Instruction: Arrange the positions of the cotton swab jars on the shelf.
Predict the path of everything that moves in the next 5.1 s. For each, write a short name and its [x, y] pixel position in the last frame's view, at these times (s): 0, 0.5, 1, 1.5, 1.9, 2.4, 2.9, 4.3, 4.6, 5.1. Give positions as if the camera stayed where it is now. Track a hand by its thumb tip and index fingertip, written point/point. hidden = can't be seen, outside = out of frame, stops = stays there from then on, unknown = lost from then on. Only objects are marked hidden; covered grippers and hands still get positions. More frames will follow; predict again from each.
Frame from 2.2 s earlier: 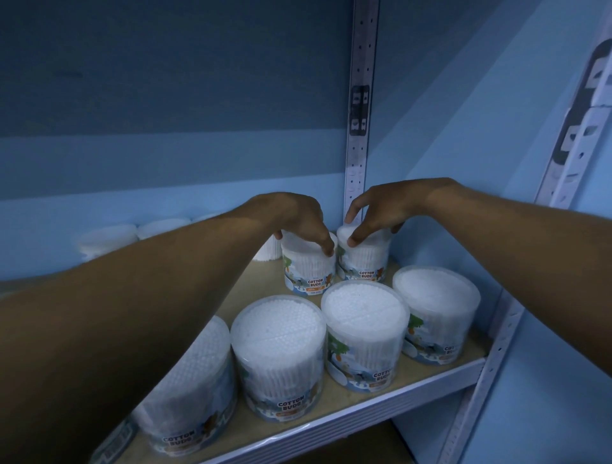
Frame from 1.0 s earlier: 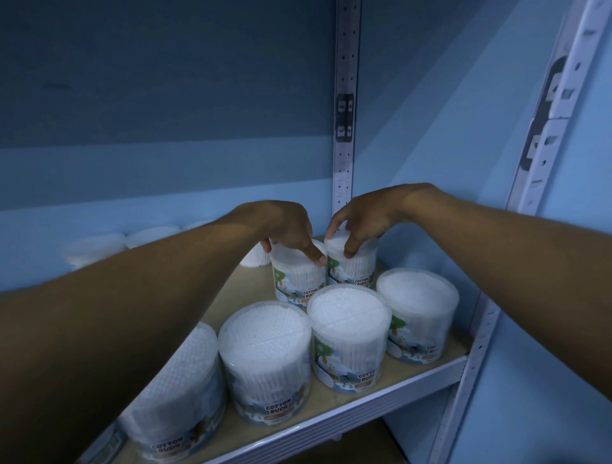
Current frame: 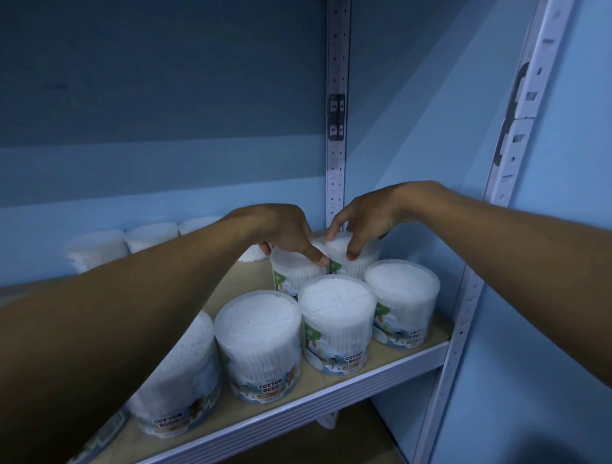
clear cotton swab jar: [199, 225] [199, 225] [199, 225] [199, 225] [199, 225] [199, 225] [188, 249] [156, 278] [143, 286] [148, 286]
clear cotton swab jar: [252, 254] [252, 254] [252, 254] [252, 254] [252, 254] [252, 254] [243, 241] [235, 265] [226, 269] [227, 269]
left hand: [330, 262]/[309, 246] [337, 263]/[315, 247] [339, 266]/[316, 250] [318, 254]/[300, 246] [256, 247]/[243, 234] [219, 234]/[211, 205] [216, 238]/[211, 215] [197, 268]/[197, 239] [200, 264]/[187, 230] [195, 264]/[199, 239]
right hand: [347, 258]/[327, 239] [350, 260]/[331, 243] [352, 263]/[334, 245] [331, 243]/[323, 230] [291, 235]/[281, 228] [238, 224]/[239, 199] [227, 229]/[232, 210] [227, 258]/[220, 240] [205, 256]/[212, 239] [210, 258]/[225, 243]

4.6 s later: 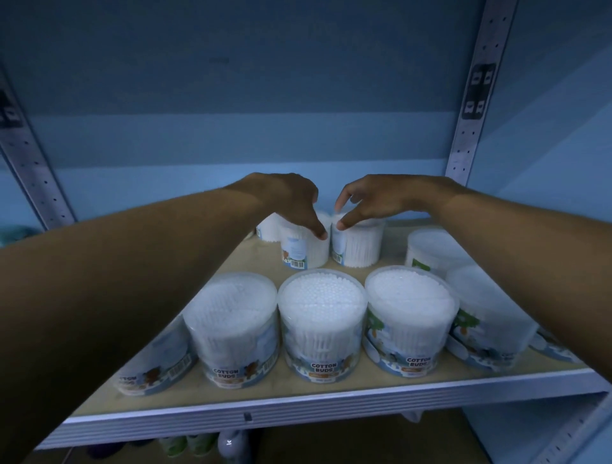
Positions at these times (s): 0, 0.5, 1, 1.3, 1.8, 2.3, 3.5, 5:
clear cotton swab jar: [305, 242] [305, 243] [298, 247] [298, 244] [298, 247] [298, 246] [300, 246] [310, 255]
clear cotton swab jar: [358, 240] [357, 240] [352, 244] [352, 242] [351, 243] [351, 242] [355, 246] [377, 253]
left hand: [329, 233]/[313, 200] [322, 232]/[321, 210] [326, 233]/[303, 212] [317, 237]/[311, 203] [319, 237]/[301, 218] [321, 234]/[313, 206] [323, 236]/[306, 218] [338, 249]/[316, 234]
right hand: [334, 225]/[336, 210] [337, 228]/[346, 216] [358, 235]/[336, 222] [334, 228]/[339, 210] [349, 235]/[338, 222] [334, 226]/[333, 211] [342, 231]/[332, 219] [364, 259]/[347, 239]

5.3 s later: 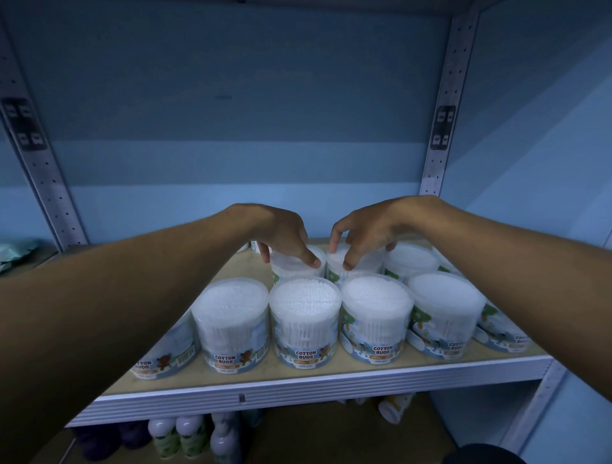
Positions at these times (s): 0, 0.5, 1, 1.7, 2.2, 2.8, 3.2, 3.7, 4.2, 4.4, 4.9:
clear cotton swab jar: [355, 263] [355, 264] [354, 265] [332, 270] stops
clear cotton swab jar: hidden hidden hidden [223, 234] [227, 233] [224, 237] [204, 251] [181, 263] stops
clear cotton swab jar: [257, 239] [257, 239] [257, 239] [257, 239] [260, 230] [256, 236] [240, 246] [219, 259] stops
left hand: [321, 261]/[304, 247] [321, 263]/[304, 248] [317, 262]/[303, 247] [232, 235]/[232, 216] [234, 224]/[226, 203] [232, 229]/[223, 219] [216, 243]/[201, 233] [200, 254]/[176, 242] [199, 253]/[202, 224] [194, 255]/[199, 233] [205, 257]/[188, 240]
right hand: [345, 270]/[331, 252] [346, 272]/[332, 249] [330, 258]/[326, 240] [272, 233]/[280, 217] [245, 217]/[257, 199] [245, 224]/[248, 214] [231, 235]/[231, 223] [229, 256]/[212, 240] [204, 248]/[218, 230] [212, 254]/[219, 239] [232, 257]/[214, 242]

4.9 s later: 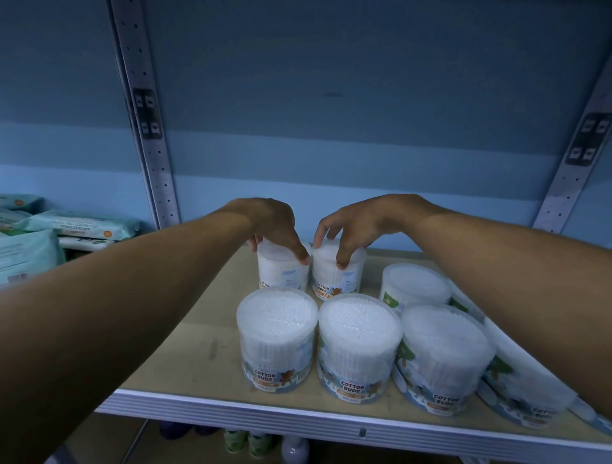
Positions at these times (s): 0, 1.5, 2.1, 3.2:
clear cotton swab jar: [338, 271] [342, 268] [348, 274] [353, 281]
left hand: [312, 263]/[287, 241] [312, 260]/[303, 233] [310, 259]/[303, 244] [308, 275]/[300, 253]
right hand: [339, 267]/[317, 247] [327, 257]/[321, 240] [331, 270]/[325, 250] [329, 284]/[325, 262]

